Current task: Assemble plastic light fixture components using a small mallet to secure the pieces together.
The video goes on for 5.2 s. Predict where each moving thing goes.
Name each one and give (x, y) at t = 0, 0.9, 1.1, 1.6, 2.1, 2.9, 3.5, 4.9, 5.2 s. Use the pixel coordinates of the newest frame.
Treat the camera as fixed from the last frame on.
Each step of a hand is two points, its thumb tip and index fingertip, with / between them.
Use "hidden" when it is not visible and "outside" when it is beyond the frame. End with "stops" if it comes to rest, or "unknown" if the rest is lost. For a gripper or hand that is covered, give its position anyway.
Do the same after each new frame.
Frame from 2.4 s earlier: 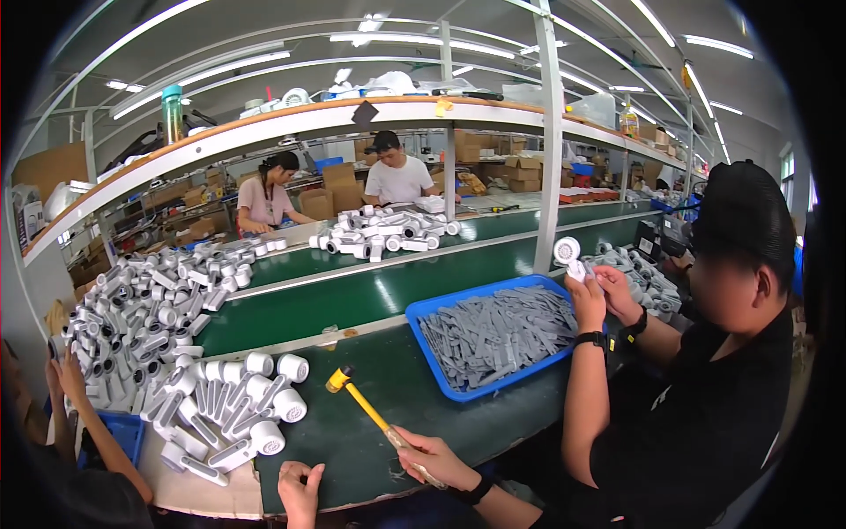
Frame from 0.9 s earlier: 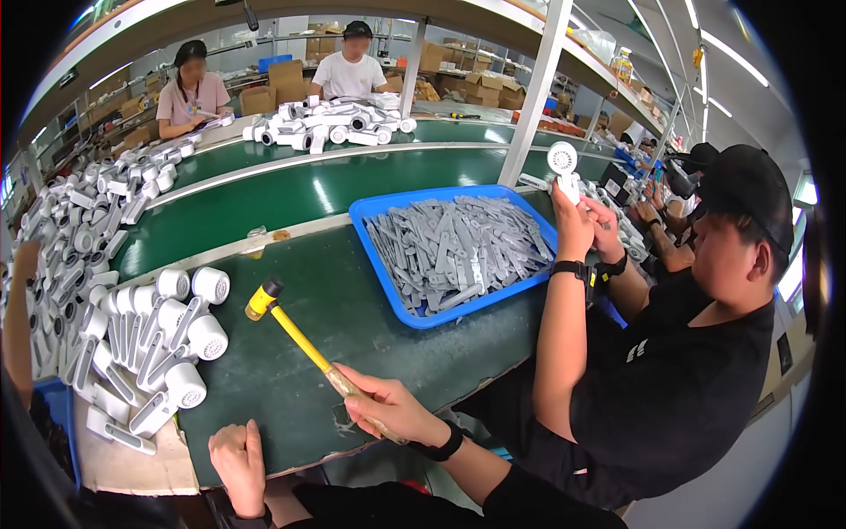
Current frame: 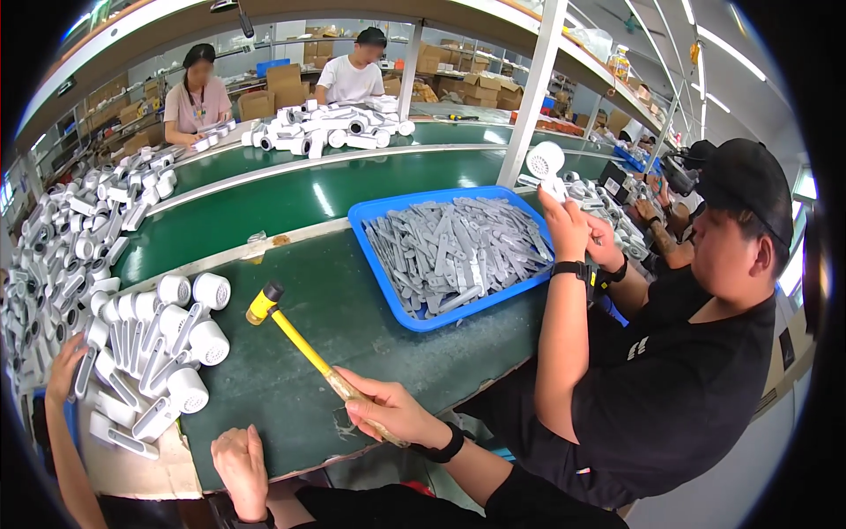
yellow-handled mallet: (321, 365) (324, 365) (325, 363) (324, 365) (320, 367) (288, 387) stops
right hand: (350, 407)/(333, 370) (349, 405)/(334, 365) (349, 407)/(335, 363) (346, 407)/(332, 364) (341, 416)/(330, 364) (339, 414)/(328, 367) (324, 439)/(303, 403) (326, 439)/(311, 410) (327, 438)/(310, 409)

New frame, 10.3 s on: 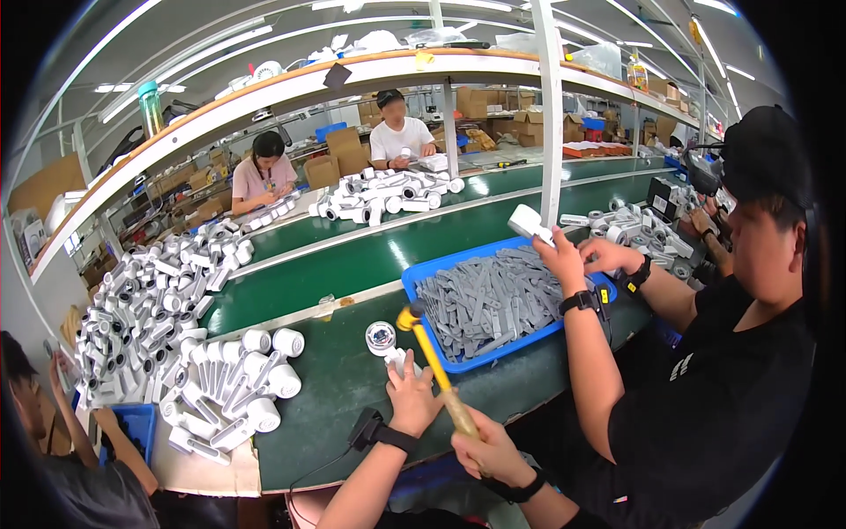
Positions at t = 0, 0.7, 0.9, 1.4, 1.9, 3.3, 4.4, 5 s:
yellow-handled mallet: (444, 384) (411, 435) (401, 438) (388, 450) (374, 459) (367, 468) (382, 459) (408, 439)
white plastic fixture with round head: (391, 354) (338, 423) (334, 425) (337, 426) (343, 432) (341, 430) (345, 430) (318, 429)
left hand: (447, 394)/(429, 371) (342, 444)/(329, 434) (345, 445)/(331, 434) (348, 443)/(333, 432) (349, 451)/(333, 433) (347, 448)/(334, 439) (344, 449)/(329, 437) (314, 437)/(314, 423)
right hand: (453, 445)/(444, 409) (447, 474)/(434, 443) (439, 481)/(422, 447) (442, 482)/(424, 449) (431, 484)/(409, 453) (426, 494)/(406, 464) (439, 491)/(425, 458) (453, 479)/(437, 444)

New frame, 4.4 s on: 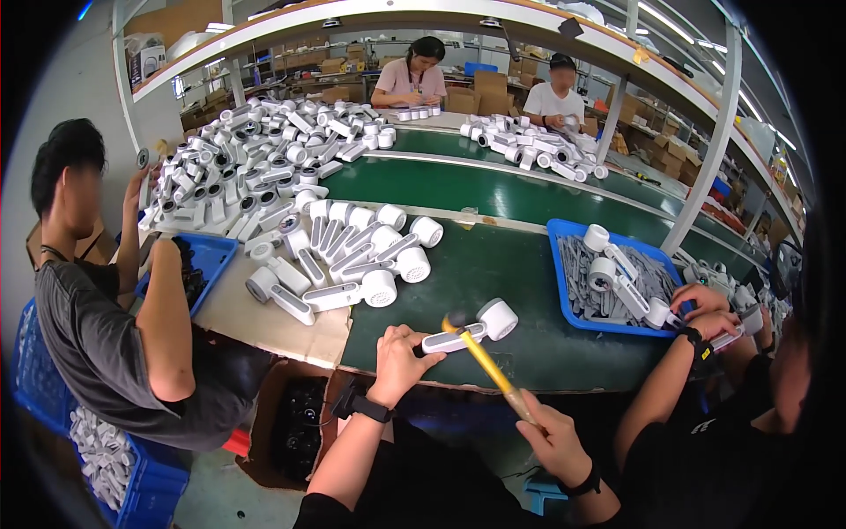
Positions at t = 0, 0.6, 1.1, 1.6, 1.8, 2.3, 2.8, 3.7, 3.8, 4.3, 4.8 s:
yellow-handled mallet: (497, 376) (523, 367) (493, 358) (473, 358) (456, 371) (454, 374) (486, 357) (563, 376) (594, 378) (626, 395) (564, 403)
white plastic fixture with round head: (468, 335) (452, 322) (431, 328) (432, 326) (432, 329) (431, 328) (440, 322) (316, 238) stops
white plastic fixture with round head: (619, 287) (619, 287) (619, 287) (619, 287) (619, 287) (619, 287) (619, 287) (619, 287) (619, 287) (613, 299) (470, 293)
left hand: (437, 355)/(429, 338) (424, 331)/(426, 318) (409, 349)/(396, 336) (412, 349)/(398, 336) (411, 351)/(397, 337) (409, 350)/(395, 336) (422, 339)/(413, 319) (559, 294)/(566, 273) (600, 310)/(603, 289) (625, 309)/(617, 301) (450, 309)/(454, 309)
right hand: (521, 429)/(525, 392) (533, 423)/(536, 385) (506, 410)/(509, 370) (495, 412)/(493, 375) (484, 418)/(481, 380) (491, 419)/(488, 382) (506, 402)/(509, 368) (557, 425)/(572, 394) (578, 427)/(593, 398) (607, 437)/(619, 412) (551, 441)/(567, 407)

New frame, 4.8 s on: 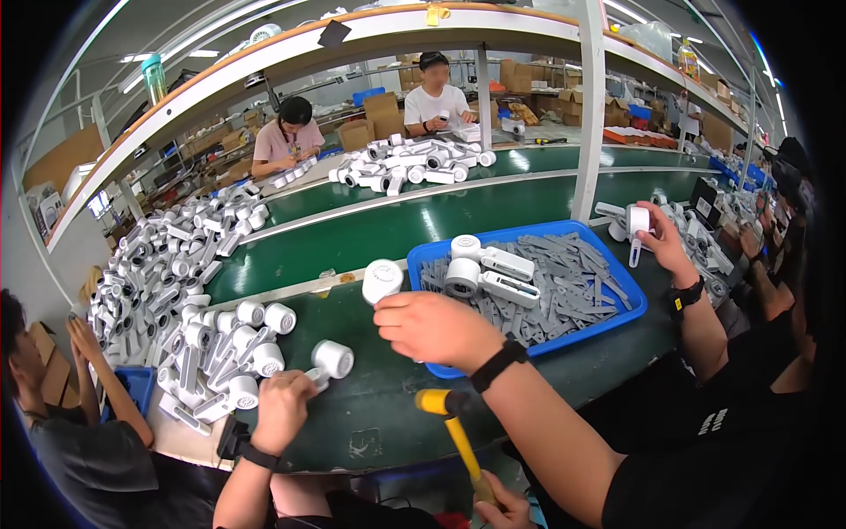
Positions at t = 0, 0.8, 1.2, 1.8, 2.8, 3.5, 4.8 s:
yellow-handled mallet: (468, 456) (464, 464) (456, 453) (399, 452) (381, 457) (389, 447) (358, 414)
white plastic fixture with round head: (315, 376) (278, 386) (278, 386) (278, 386) (282, 384) (283, 385) (294, 386)
left hand: (306, 395)/(308, 395) (468, 340)/(465, 324) (416, 321)/(415, 321) (275, 375)/(268, 353) (284, 385)/(284, 375) (295, 398)/(288, 378) (307, 403)/(302, 384)
right hand: (463, 499)/(473, 461) (470, 504)/(476, 471) (458, 502)/(465, 468) (417, 501)/(411, 468) (402, 503)/(395, 471) (409, 494)/(405, 461) (392, 456)/(380, 421)

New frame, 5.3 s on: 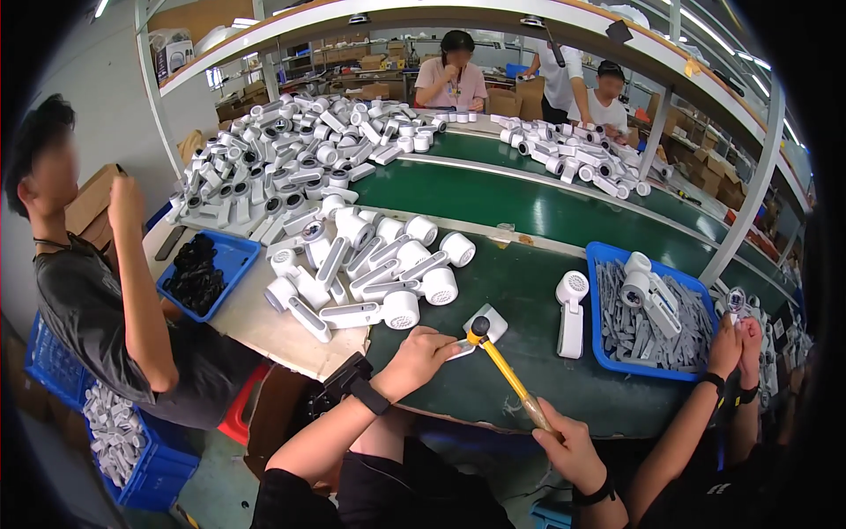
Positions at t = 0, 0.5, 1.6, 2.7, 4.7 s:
yellow-handled mallet: (516, 382) (525, 366) (499, 384) (489, 392) (570, 430)
white plastic fixture with round head: (464, 341) (461, 342) (453, 344) (449, 346) (480, 352)
gray plastic cover strip: (457, 349) (453, 351) (440, 353) (433, 352) hidden
left hand: (459, 350)/(457, 337) (456, 342)/(456, 339) (439, 363)/(431, 349) (426, 369)/(422, 348) (625, 330)/(625, 322)
right hand: (537, 435)/(542, 397) (542, 417)/(544, 378) (517, 439)/(518, 402) (513, 440)/(517, 404) (568, 479)/(585, 450)

